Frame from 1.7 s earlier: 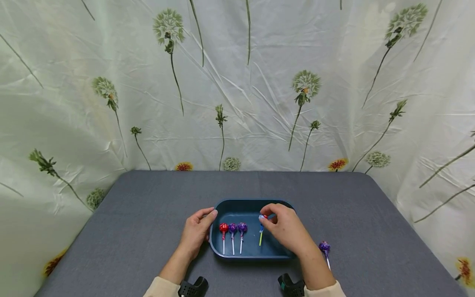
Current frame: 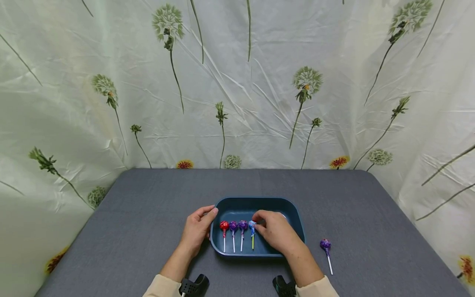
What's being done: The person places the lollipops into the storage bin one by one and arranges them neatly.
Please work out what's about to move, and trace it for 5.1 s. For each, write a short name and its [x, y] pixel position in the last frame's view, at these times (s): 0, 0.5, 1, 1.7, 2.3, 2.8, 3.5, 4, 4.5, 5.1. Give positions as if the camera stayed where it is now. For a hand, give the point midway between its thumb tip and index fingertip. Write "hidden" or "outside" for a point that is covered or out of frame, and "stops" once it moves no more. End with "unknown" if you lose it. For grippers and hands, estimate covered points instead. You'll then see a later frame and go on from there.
right hand: [251, 226] [250, 226] [250, 227] [255, 218] [284, 205] [286, 206] [287, 205] [284, 207] [263, 217] [272, 213]

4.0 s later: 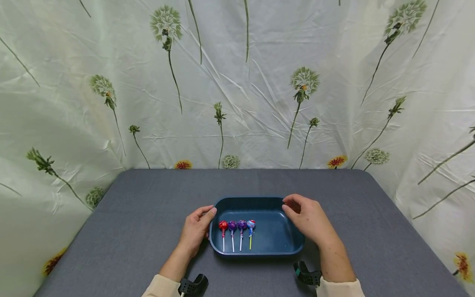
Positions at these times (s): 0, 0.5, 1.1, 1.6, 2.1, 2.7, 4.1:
purple lollipop with white stick: [325, 248] [325, 248] [325, 248] [325, 248] [323, 245] [311, 215] [260, 229]
right hand: [282, 206] [262, 217] [270, 213] [310, 220] [319, 239] [308, 208] [256, 223]

